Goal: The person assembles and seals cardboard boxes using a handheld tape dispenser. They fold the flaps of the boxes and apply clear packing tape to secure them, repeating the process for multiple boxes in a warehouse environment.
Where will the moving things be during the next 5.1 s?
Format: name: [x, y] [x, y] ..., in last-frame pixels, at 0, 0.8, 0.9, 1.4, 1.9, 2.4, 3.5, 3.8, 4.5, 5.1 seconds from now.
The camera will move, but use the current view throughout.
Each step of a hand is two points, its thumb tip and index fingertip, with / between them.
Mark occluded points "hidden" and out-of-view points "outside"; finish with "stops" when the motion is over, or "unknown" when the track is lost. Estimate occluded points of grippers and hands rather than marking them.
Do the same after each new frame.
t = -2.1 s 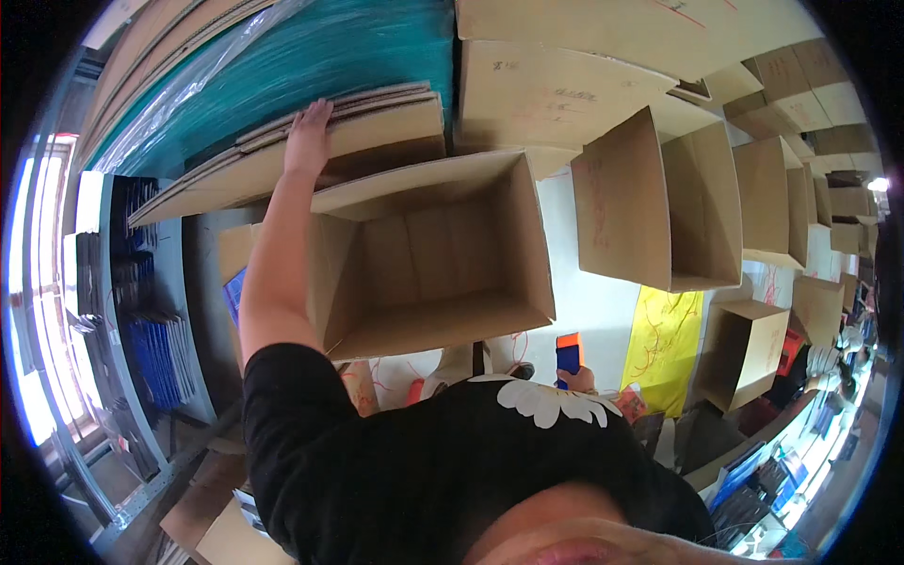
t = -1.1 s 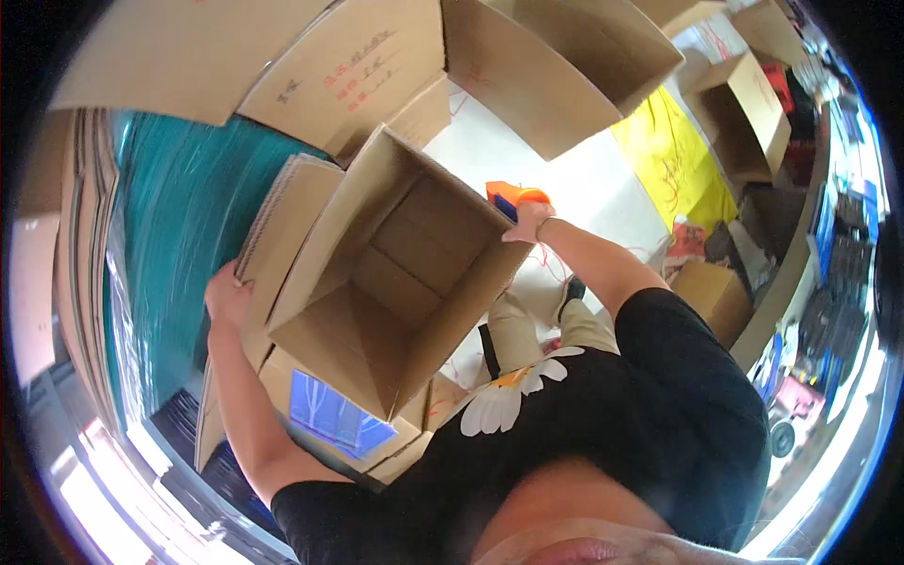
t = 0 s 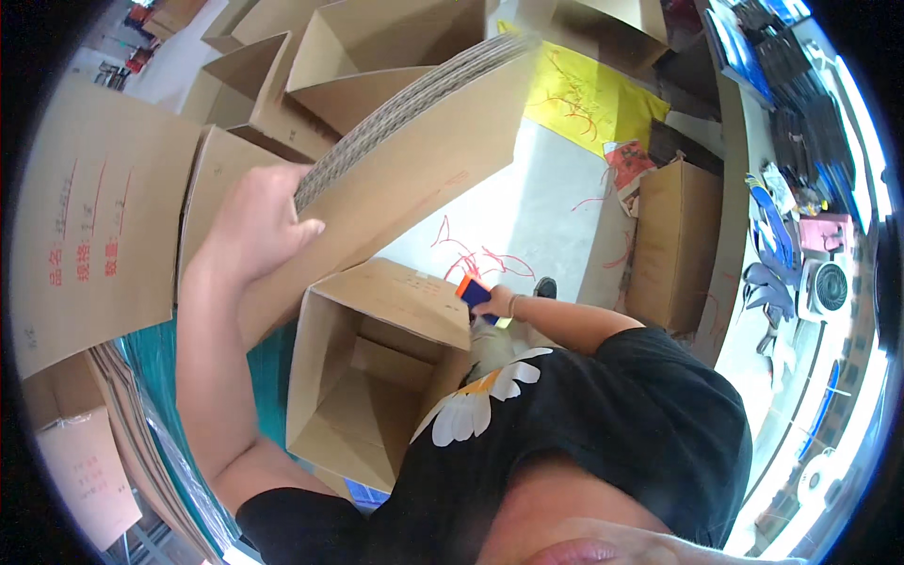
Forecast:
blue and orange tape dispenser: [477, 295] [669, 278] [673, 276] [646, 210] [625, 178] [629, 152] [667, 47] [698, 155] [704, 395] [685, 457]
large folding cardboard box: [388, 177] [598, 170] [606, 159] [537, 98] [473, 72] [488, 60] [589, 99] [590, 147] [626, 229] [666, 289]
flattened cardboard box: [374, 137] [589, 124] [601, 109] [533, 36] [443, 13] [478, 8] [563, 55] stops
open cardboard box: [379, 370] [417, 269] stops
left hand: [318, 220]/[318, 176] [626, 141]/[652, 116] [611, 128]/[635, 100] [526, 52]/[547, 17] [429, 47]/[431, 15] [457, 49]/[446, 31] [521, 100]/[539, 106] [524, 126]/[548, 134] [642, 300]/[643, 313] [614, 192]/[614, 209]
right hand: [475, 309]/[492, 302] [662, 270]/[659, 276] [666, 270]/[662, 276] [639, 210]/[636, 218] [617, 181]/[616, 189] [622, 154]/[621, 163] [680, 70]/[685, 67] [705, 194]/[704, 182] [675, 407]/[687, 420] [667, 444]/[661, 464]

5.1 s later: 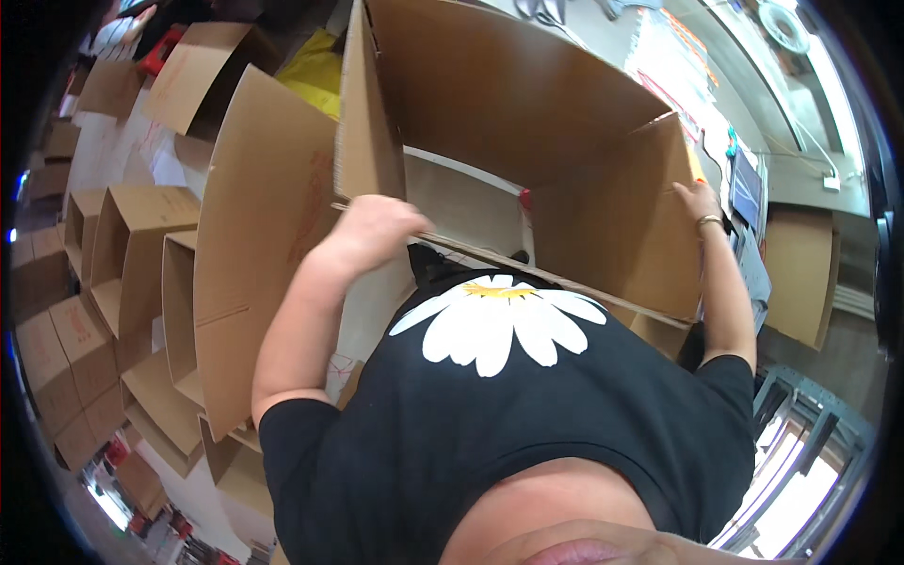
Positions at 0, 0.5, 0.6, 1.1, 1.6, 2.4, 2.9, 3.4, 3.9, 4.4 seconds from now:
blue and orange tape dispenser: [696, 169] [668, 138] [655, 151] [629, 148] [532, 165] [529, 118] [513, 98] [471, 141] [478, 142] [487, 136]
large folding cardboard box: [516, 162] [466, 149] [458, 159] [438, 146] [470, 166] [472, 147] [450, 148] [443, 147] [444, 142] [442, 130]
left hand: [401, 232]/[419, 232] [318, 219]/[333, 212] [327, 231]/[339, 227] [320, 106]/[300, 107] [444, 183]/[414, 149] [403, 187]/[385, 165] [417, 141]/[392, 126] [348, 134]/[339, 138] [352, 115]/[341, 121] [382, 80]/[359, 73]
right hand: [675, 185]/[692, 194] [642, 143]/[663, 147] [627, 153]/[645, 161] [595, 148]/[607, 169] [517, 180]/[532, 161] [520, 131]/[516, 135] [513, 107]/[510, 115] [472, 160]/[480, 162] [482, 162]/[490, 163] [492, 155]/[500, 154]

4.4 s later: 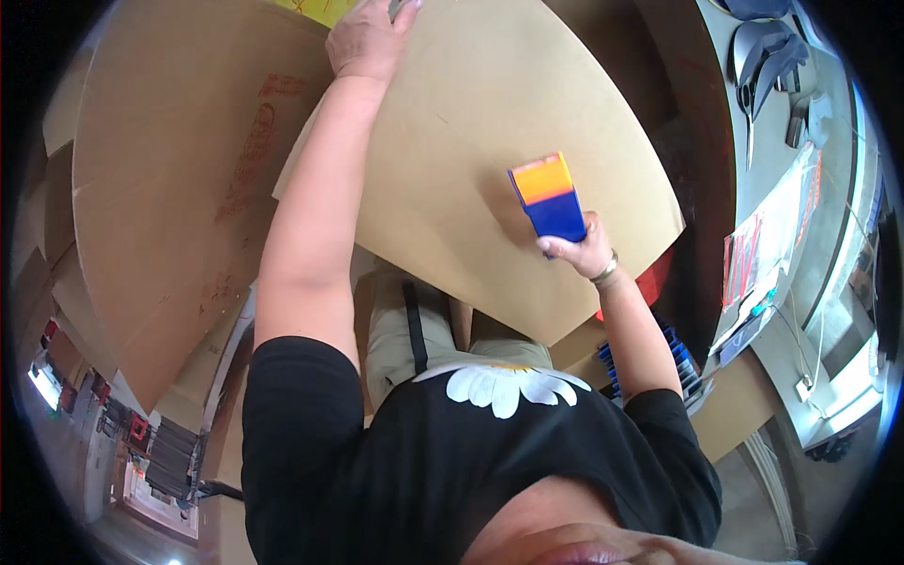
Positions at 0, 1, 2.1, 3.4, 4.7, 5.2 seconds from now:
blue and orange tape dispenser: [548, 201] [477, 148] [479, 138] [476, 137] [601, 308] [600, 301]
large folding cardboard box: [487, 167] [479, 160] [479, 160] [506, 169] [560, 217] [551, 211]
left hand: [422, 8]/outside [436, 86]/[456, 102] [320, 4]/[327, 4] [355, 33]/[331, 26] [647, 241]/[657, 232] [656, 240]/[660, 235]
right hand: [539, 244]/[549, 240] [487, 198]/[494, 182] [477, 172]/[493, 172] [469, 162]/[483, 161] [599, 338]/[599, 319] [602, 330]/[604, 311]

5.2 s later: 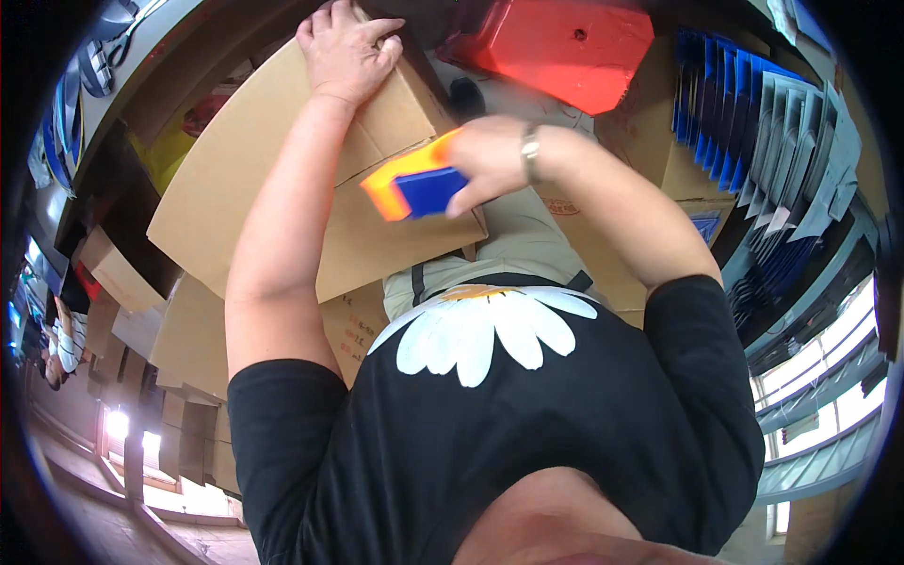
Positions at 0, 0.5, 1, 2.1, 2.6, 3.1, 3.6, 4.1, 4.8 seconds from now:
blue and orange tape dispenser: [417, 185] [472, 130] [475, 144] [495, 112] [507, 99] [501, 99] [465, 67] [466, 44] [485, 27]
large folding cardboard box: [318, 177] [315, 177] [315, 177] [315, 177] [315, 177] [315, 177] [315, 177] [306, 186] [298, 203]
left hand: [393, 42]/[398, 25] [338, 151]/[284, 134] [361, 174]/[297, 172] [380, 178]/[323, 156] [392, 173]/[342, 144] [387, 178]/[338, 149] [385, 177]/[333, 152] [399, 170]/[351, 137] [206, 253]/[208, 252]
right hand: [462, 203]/[468, 166] [502, 156]/[514, 134] [518, 166]/[524, 133] [526, 135]/[541, 112] [530, 127]/[547, 107] [524, 117]/[542, 92] [447, 93]/[467, 97] [442, 64]/[448, 70] [454, 41]/[480, 53]

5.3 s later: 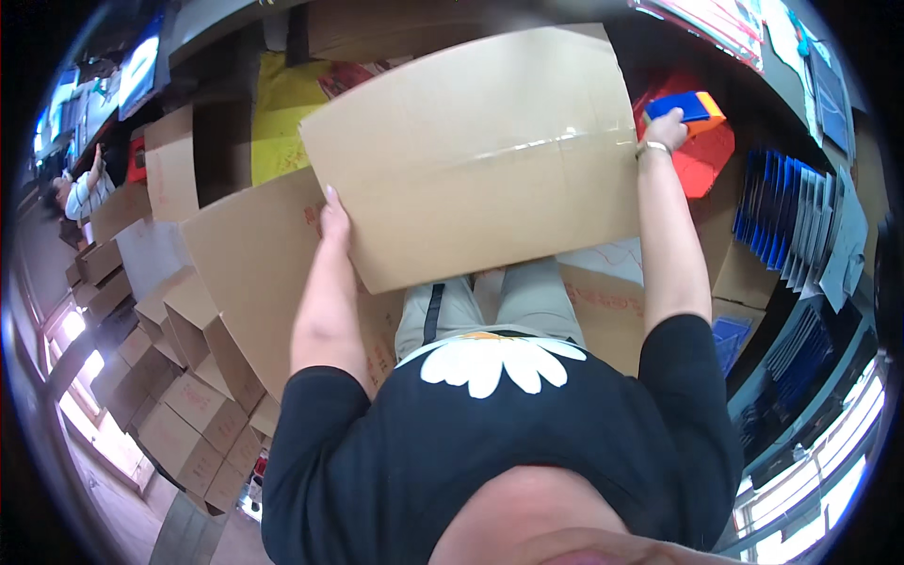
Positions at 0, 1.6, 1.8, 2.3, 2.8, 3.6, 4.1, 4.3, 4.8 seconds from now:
blue and orange tape dispenser: [684, 112] [469, 135] [474, 128] [467, 126] [523, 296] [535, 328] [587, 285] [589, 281] [611, 248]
large folding cardboard box: [477, 155] [477, 155] [477, 155] [491, 163] [491, 182] [466, 151] [493, 161] stops
left hand: [329, 186]/[348, 198] [424, 26]/[430, 35] [442, 36]/[445, 45] [432, 39]/[429, 44] [438, 41]/[418, 59] [443, 46]/[419, 51] [590, 210]/[585, 227] [602, 217]/[596, 231] [600, 192]/[603, 200]
right hand: [679, 107]/[664, 111] [468, 157]/[470, 164] [468, 141]/[471, 150] [460, 139]/[468, 149] [520, 322]/[526, 316] [524, 331]/[528, 333] [586, 300]/[567, 300] [591, 298]/[576, 296] [610, 263]/[601, 267]

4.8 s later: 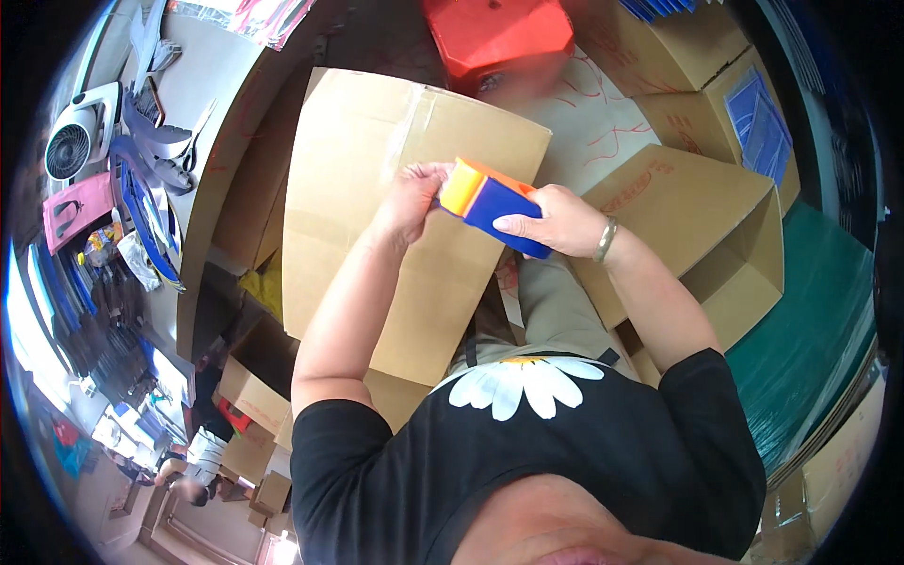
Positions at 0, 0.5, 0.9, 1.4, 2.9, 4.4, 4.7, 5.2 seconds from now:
blue and orange tape dispenser: [496, 208] [423, 104] [425, 93] [479, 110] [560, 139] [414, 346] [368, 377] [348, 392]
large folding cardboard box: [403, 219] [403, 219] [403, 219] [403, 219] [386, 202] [385, 250] stops
left hand: [450, 170]/[464, 170] [283, 67]/[288, 66] [303, 77]/[306, 89] [305, 70]/[306, 88] [345, 67]/[336, 77] [369, 332]/[394, 322] [335, 370]/[350, 361] [272, 339]/[279, 334]
right hand: [500, 228]/[516, 227] [416, 110]/[436, 125] [415, 97]/[439, 111] [479, 118]/[496, 127] [540, 132]/[538, 143] [422, 370]/[432, 358] [375, 398]/[387, 382] [355, 410]/[365, 400]

